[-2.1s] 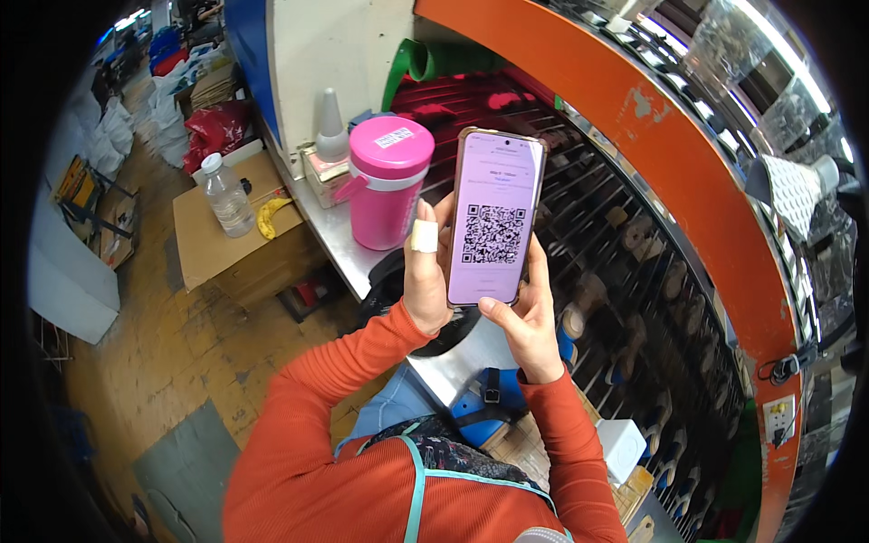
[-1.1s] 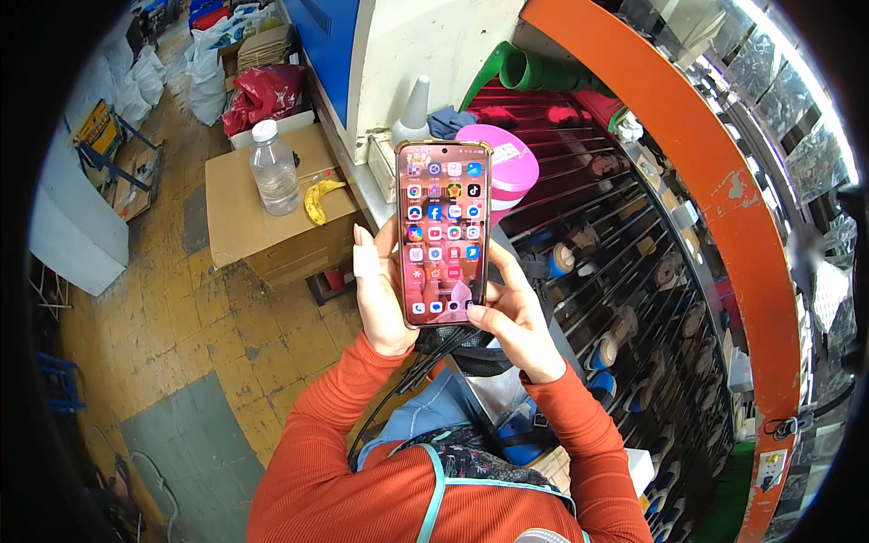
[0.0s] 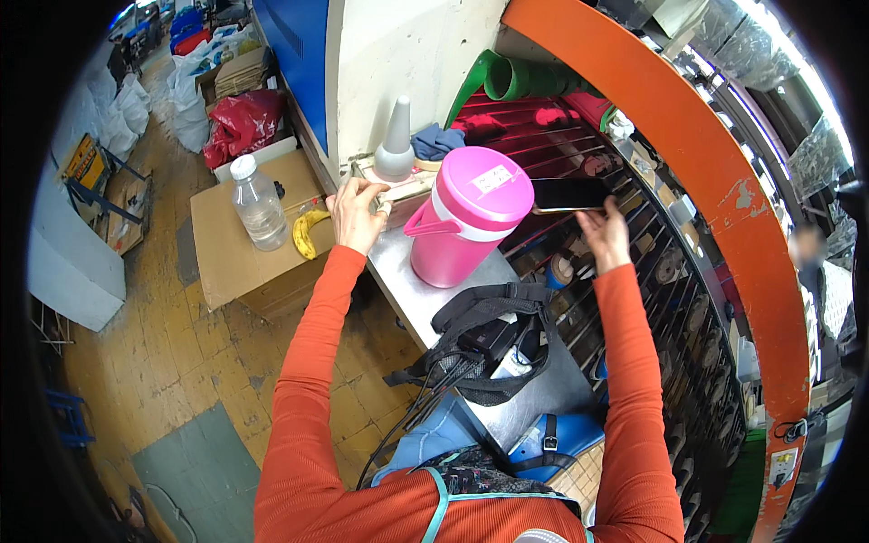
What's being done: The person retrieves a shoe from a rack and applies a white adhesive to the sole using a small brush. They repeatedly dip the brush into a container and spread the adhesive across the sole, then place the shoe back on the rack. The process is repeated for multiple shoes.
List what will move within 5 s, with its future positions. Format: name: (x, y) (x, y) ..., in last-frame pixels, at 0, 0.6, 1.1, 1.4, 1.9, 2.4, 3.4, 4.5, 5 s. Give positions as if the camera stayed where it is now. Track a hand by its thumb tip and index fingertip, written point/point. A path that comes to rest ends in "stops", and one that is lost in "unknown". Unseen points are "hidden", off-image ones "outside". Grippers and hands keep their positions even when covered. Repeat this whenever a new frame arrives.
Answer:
small box lid: (401, 181) (409, 156) (399, 164) (383, 178) (385, 188) (385, 188) (385, 188) hidden hidden
black mesh pouch: (489, 342) (489, 342) (489, 342) (489, 342) (495, 340) (494, 346) (506, 338) (508, 335) (515, 356)
left hand: (386, 206)/(385, 191) (383, 171)/(385, 159) (377, 182)/(382, 167) (370, 197)/(379, 182) (469, 310)/(474, 302) (534, 277)/(538, 242) (531, 265)/(537, 219) (530, 282)/(520, 272) (546, 317)/(528, 308)
right hand: (610, 195)/(596, 199) (499, 163)/(484, 168) (464, 169)/(462, 167) (460, 186)/(462, 180) (540, 305)/(553, 309) (548, 301)/(552, 307) (526, 360)/(527, 367) (491, 422)/(499, 413) (599, 537)/(618, 533)

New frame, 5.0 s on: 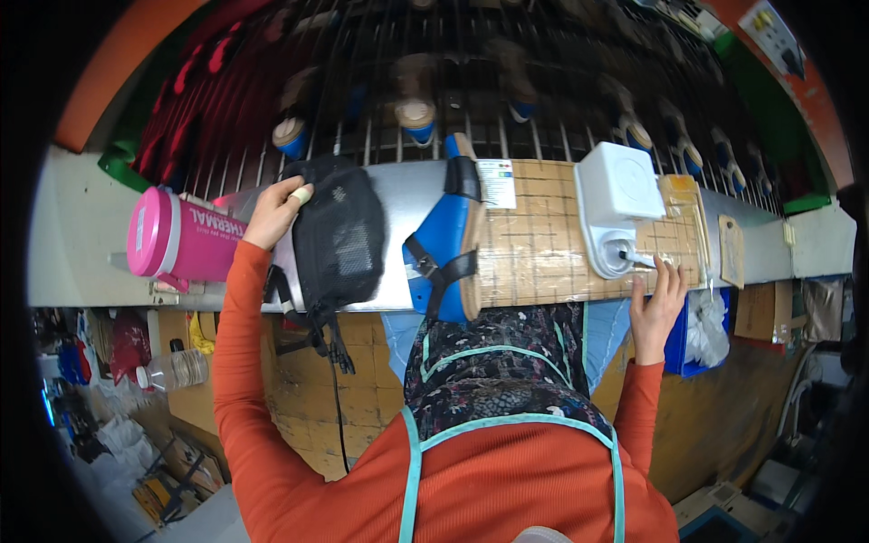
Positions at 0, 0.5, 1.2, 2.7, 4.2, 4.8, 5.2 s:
black-strapped sandal on blue last: (448, 231) (451, 227) (500, 181) (521, 237) (542, 229) (503, 233) (498, 232)
small white glue brush: (645, 261) (634, 264) (636, 266) (573, 193) (607, 198) (549, 234) (542, 198)
left hand: (310, 185)/(295, 199) (439, 221)/(420, 213) (399, 140)/(481, 127) (510, 254)/(516, 220) (536, 203)/(542, 209) (468, 191)/(506, 195) (475, 209)/(492, 196)
right hand: (640, 277)/(656, 256) (634, 274)/(637, 265) (639, 273)/(640, 265) (585, 212)/(586, 194) (612, 206)/(613, 187) (563, 238)/(561, 223) (566, 213)/(565, 197)

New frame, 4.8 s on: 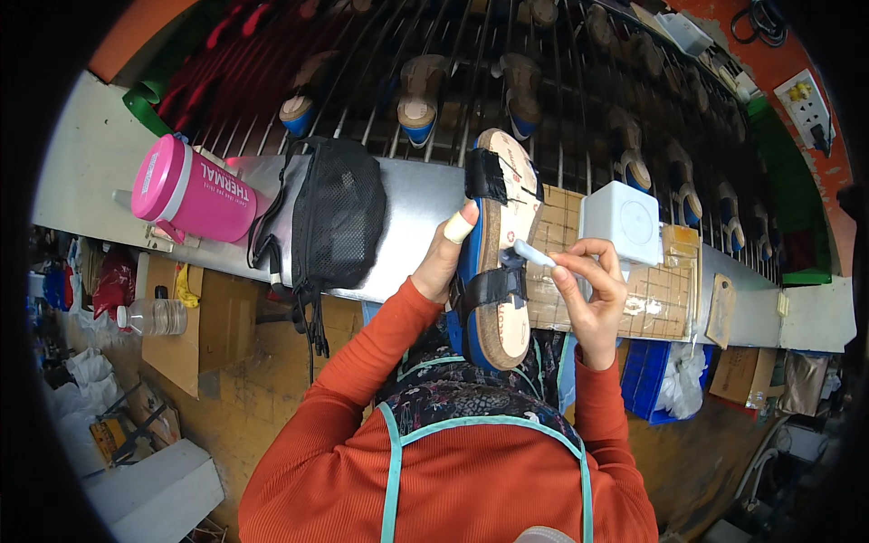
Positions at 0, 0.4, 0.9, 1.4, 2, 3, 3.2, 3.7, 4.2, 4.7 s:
black-strapped sandal on blue last: (497, 248) (492, 246) (498, 233) (514, 227) (520, 230) (495, 260) (453, 285) (482, 334) (506, 346) (517, 351)
small white glue brush: (540, 258) (542, 222) (538, 261) (548, 296) (564, 292) (534, 288) (486, 285) (461, 290) (506, 298) (525, 304)
left hand: (471, 201)/(509, 212) (475, 219)/(494, 210) (475, 191)/(497, 199) (489, 177)/(511, 183) (509, 193)/(513, 183) (495, 176)/(538, 209) (472, 221)/(517, 258) (522, 298)/(524, 371) (554, 332)/(543, 416) (548, 319)/(548, 407)
right hand: (555, 265)/(556, 250) (563, 241)/(565, 226) (553, 272)/(555, 257) (566, 288)/(567, 272) (577, 306)/(580, 293) (552, 285)/(552, 269) (514, 275)/(507, 260) (488, 283)/(478, 266) (528, 286)/(522, 273) (546, 300)/(539, 284)

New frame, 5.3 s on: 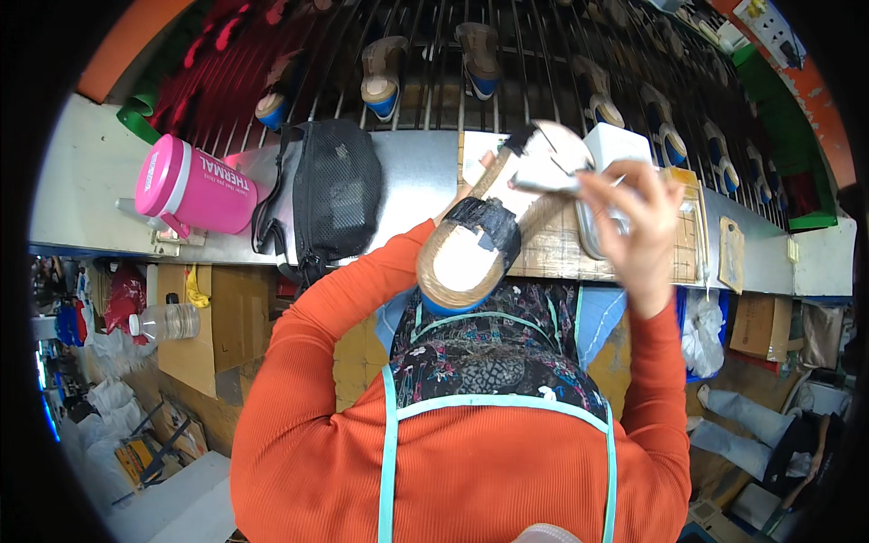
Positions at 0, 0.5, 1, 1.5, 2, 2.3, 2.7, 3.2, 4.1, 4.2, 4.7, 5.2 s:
black-strapped sandal on blue last: (496, 217) (436, 150) (253, 50) (229, 75) (216, 105) (213, 101) stops
black-strapped sandal on blue last: (278, 91) (278, 91) (278, 91) (278, 91) (278, 91) (278, 91) (284, 83) (375, 65) (577, 211) (561, 183) (485, 118) (554, 218)
small white glue brush: (559, 185) (523, 65) (454, 161) (479, 187) (466, 173) (470, 177) (463, 163) (464, 146) (674, 265) (654, 269) (632, 253) (636, 254)
left hand: (473, 147)/(537, 177) (400, 112)/(487, 104) (231, 77)/(259, 46) (216, 93)/(228, 87) (191, 144)/(206, 139) (176, 138)/(186, 163) (287, 77)/(260, 63) (354, 45)/(357, 47) (553, 242)/(551, 166) (525, 219)/(491, 137) (465, 173)/(396, 94) (529, 169)/(527, 131)
right hand: (580, 203)/(576, 184) (554, 94)/(555, 75) (471, 149)/(460, 144) (479, 181)/(467, 178) (473, 169)/(460, 160) (480, 171)/(466, 162) (471, 162)/(454, 156) (431, 174)/(457, 159) (675, 273)/(658, 277) (659, 275)/(657, 284) (637, 262)/(641, 263) (639, 260)/(638, 259)

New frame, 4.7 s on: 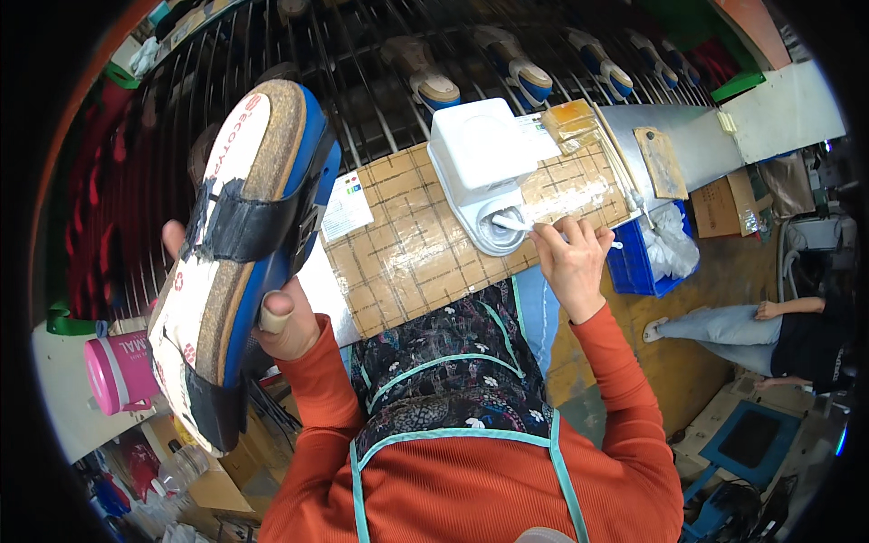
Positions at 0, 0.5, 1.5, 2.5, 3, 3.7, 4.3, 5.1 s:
black-strapped sandal on blue last: (242, 258) (387, 266) (425, 237) (416, 229) (391, 223) (380, 221) (357, 217) (344, 203)
small white glue brush: (527, 227) (530, 228) (466, 156) (471, 178) (434, 211) (413, 216) (428, 255) (420, 246)
left hand: (268, 305)/(197, 244) (347, 231)/(332, 188) (412, 247)/(404, 245) (396, 228)/(387, 220) (368, 227)/(360, 232) (348, 227)/(337, 228) (333, 211)/(310, 208) (326, 195)/(287, 179)
right hand: (537, 234)/(541, 233) (536, 233)/(535, 232) (490, 179)/(493, 154) (495, 195)/(489, 173) (470, 230)/(463, 204) (449, 221)/(435, 201) (451, 264)/(445, 242) (440, 261)/(436, 241)

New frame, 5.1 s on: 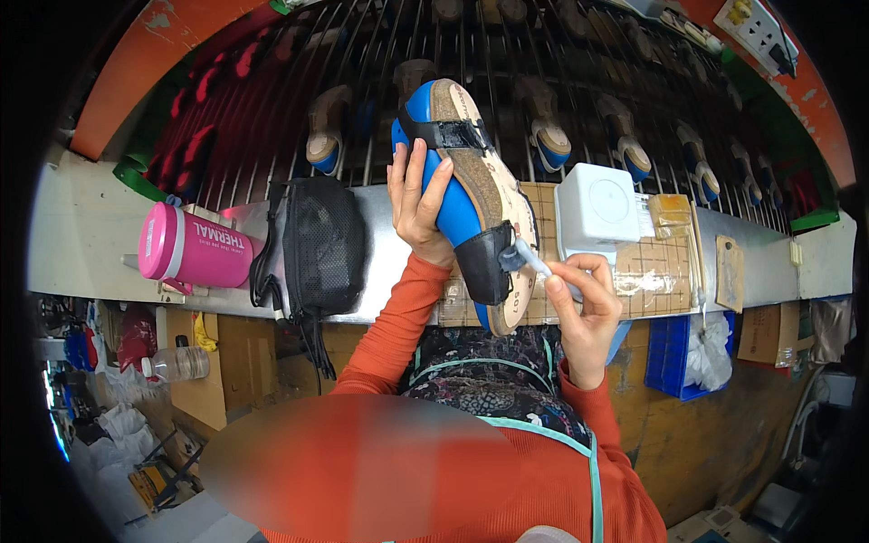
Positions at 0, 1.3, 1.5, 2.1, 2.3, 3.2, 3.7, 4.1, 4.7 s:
black-strapped sandal on blue last: (468, 204) (487, 187) (484, 189) (501, 196) (504, 199) (496, 190) (510, 195) (511, 220) (513, 252)
small white glue brush: (536, 263) (553, 254) (553, 236) (543, 222) (540, 208) (550, 219) (547, 208) (541, 207) (546, 225)
left hand: (473, 190)/(453, 162) (475, 172)/(461, 126) (474, 172)/(459, 127) (492, 195)/(478, 150) (496, 205)/(483, 162) (477, 182)/(462, 143) (495, 247)/(491, 191) (507, 304)/(530, 244) (502, 329)/(534, 283)
right hand: (548, 281)/(550, 264) (568, 271)/(572, 252) (570, 255)/(574, 236) (555, 236)/(557, 215) (558, 218)/(556, 194) (566, 235)/(566, 216) (561, 222)/(562, 201) (555, 221)/(554, 201) (562, 230)/(561, 211)

